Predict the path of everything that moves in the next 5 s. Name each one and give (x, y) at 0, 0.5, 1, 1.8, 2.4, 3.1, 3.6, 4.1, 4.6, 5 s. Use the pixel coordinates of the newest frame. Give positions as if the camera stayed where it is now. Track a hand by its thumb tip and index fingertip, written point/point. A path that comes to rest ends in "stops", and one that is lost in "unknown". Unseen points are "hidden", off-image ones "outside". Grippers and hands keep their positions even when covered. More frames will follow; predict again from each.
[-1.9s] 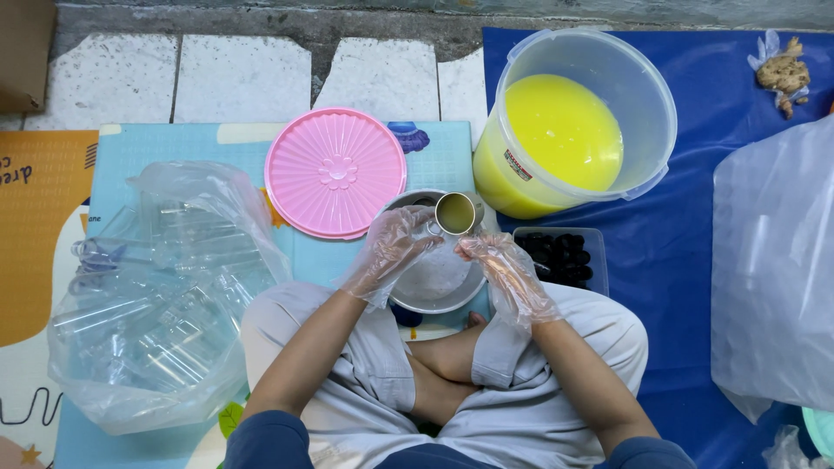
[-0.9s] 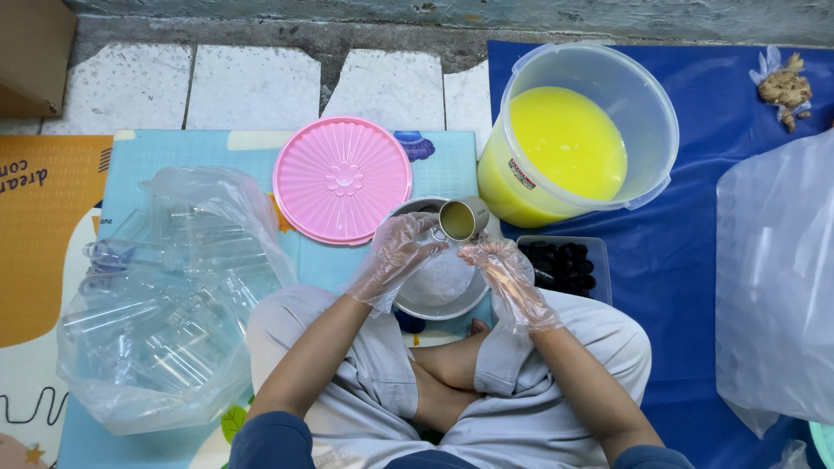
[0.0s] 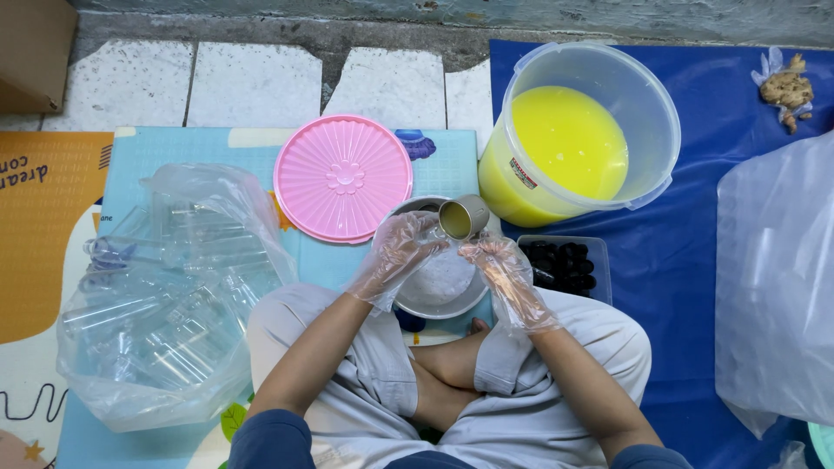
small metal mug: (461, 218) (462, 216) (461, 217) (458, 218) (452, 223) (600, 121) (561, 153) (576, 144) (599, 156) (592, 168)
left hand: (453, 242)/(451, 221) (455, 244)/(453, 227) (457, 245)/(450, 236) (454, 239)/(444, 236) (449, 243)/(449, 229) (444, 245)/(442, 226) stops
right hand: (453, 241)/(457, 245) (449, 238)/(458, 238) (452, 245)/(461, 242) (459, 247)/(466, 249) (452, 244)/(460, 241) (588, 146)/(592, 166) (571, 147)/(579, 153) (605, 143)/(607, 161) (631, 169)/(624, 197) (618, 182)/(610, 214)

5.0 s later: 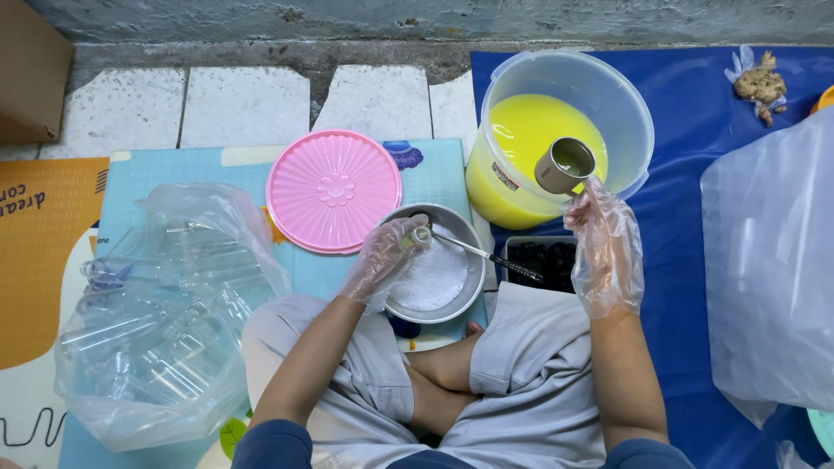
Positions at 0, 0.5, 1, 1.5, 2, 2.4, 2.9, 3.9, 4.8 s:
small metal mug: (564, 165) (558, 172) (575, 199) (570, 179) (568, 180) (487, 200) (455, 227) (451, 231) (449, 230)
right hand: (590, 178)/(585, 208) (576, 188)/(576, 211) (587, 205)/(585, 228) (589, 198)/(584, 219) (587, 193)/(577, 222) (495, 224)/(491, 246) (461, 255)/(454, 262) (448, 258)/(448, 265) (444, 255)/(446, 250)

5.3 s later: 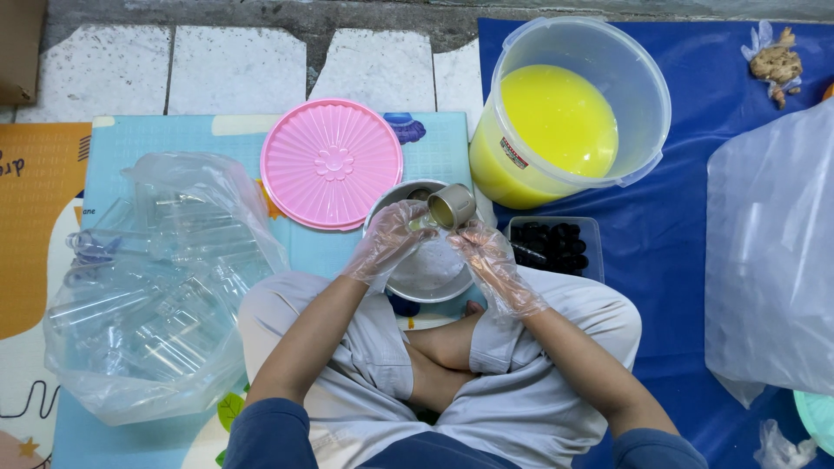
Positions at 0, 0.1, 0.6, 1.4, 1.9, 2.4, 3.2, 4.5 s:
small metal mug: (452, 206) (452, 206) (450, 207) (444, 211) (448, 208) (457, 210) (493, 162) (536, 111)
right hand: (447, 237)/(452, 234) (447, 237)/(452, 234) (453, 236)/(456, 228) (449, 235)/(454, 226) (445, 237)/(452, 229) (445, 231)/(452, 228) (499, 188)/(510, 180) (553, 107)/(557, 126)

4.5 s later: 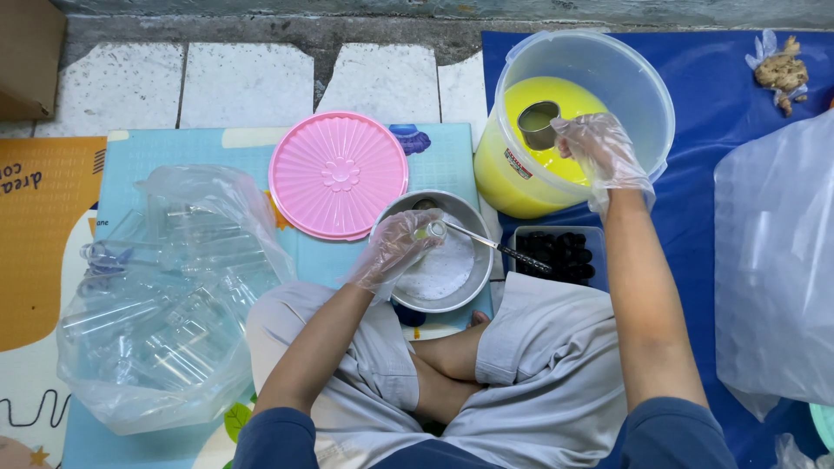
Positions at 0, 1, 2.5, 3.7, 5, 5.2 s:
small metal mug: (540, 125) (585, 153) (461, 217) (456, 215) stops
right hand: (557, 121)/(561, 140) (600, 165)/(592, 196) (453, 240)/(452, 244) (453, 241)/(452, 245) (452, 239)/(459, 229) (452, 238)/(458, 233)

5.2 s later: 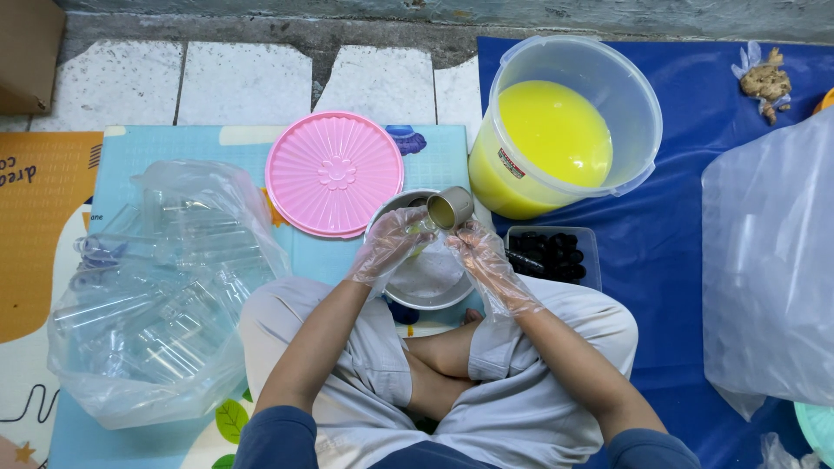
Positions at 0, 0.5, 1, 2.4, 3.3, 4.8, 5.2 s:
small metal mug: (450, 208) (449, 208) (447, 208) (548, 211) (619, 78) (567, 136) (568, 147)
left hand: (442, 237)/(442, 211) (445, 237)/(444, 211) (440, 237)/(436, 212) (435, 235)/(427, 223) (436, 236)/(435, 213) stops
right hand: (448, 234)/(453, 230) (444, 237)/(450, 239) (446, 240)/(450, 234) (542, 266)/(498, 248) (626, 104)/(603, 129) (591, 144)/(582, 173) (572, 143)/(583, 153)

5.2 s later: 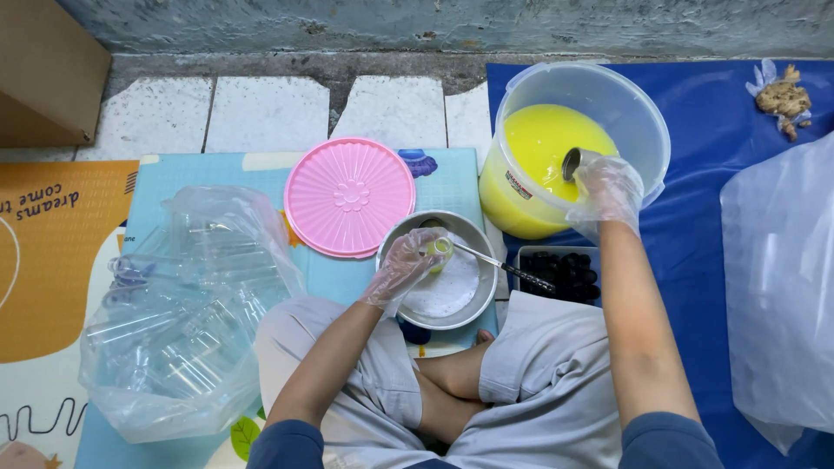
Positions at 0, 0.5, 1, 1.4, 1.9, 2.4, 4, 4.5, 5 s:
small metal mug: (576, 164) (581, 151) (576, 158) (547, 186) (485, 216) (462, 229) stops
left hand: (444, 257)/(442, 233) (449, 256)/(444, 230) (447, 256)/(442, 232) (447, 255)/(444, 233) (445, 255)/(435, 240) (451, 257)/(449, 227) (413, 235)/(408, 234) unknown
right hand: (580, 160)/(592, 170) (594, 151)/(599, 168) (606, 167)/(598, 193) (563, 203)/(556, 224) (498, 240)/(487, 255) (465, 246)/(464, 261) (465, 250)/(469, 257) (465, 261)/(470, 255) (460, 262)/(470, 247)

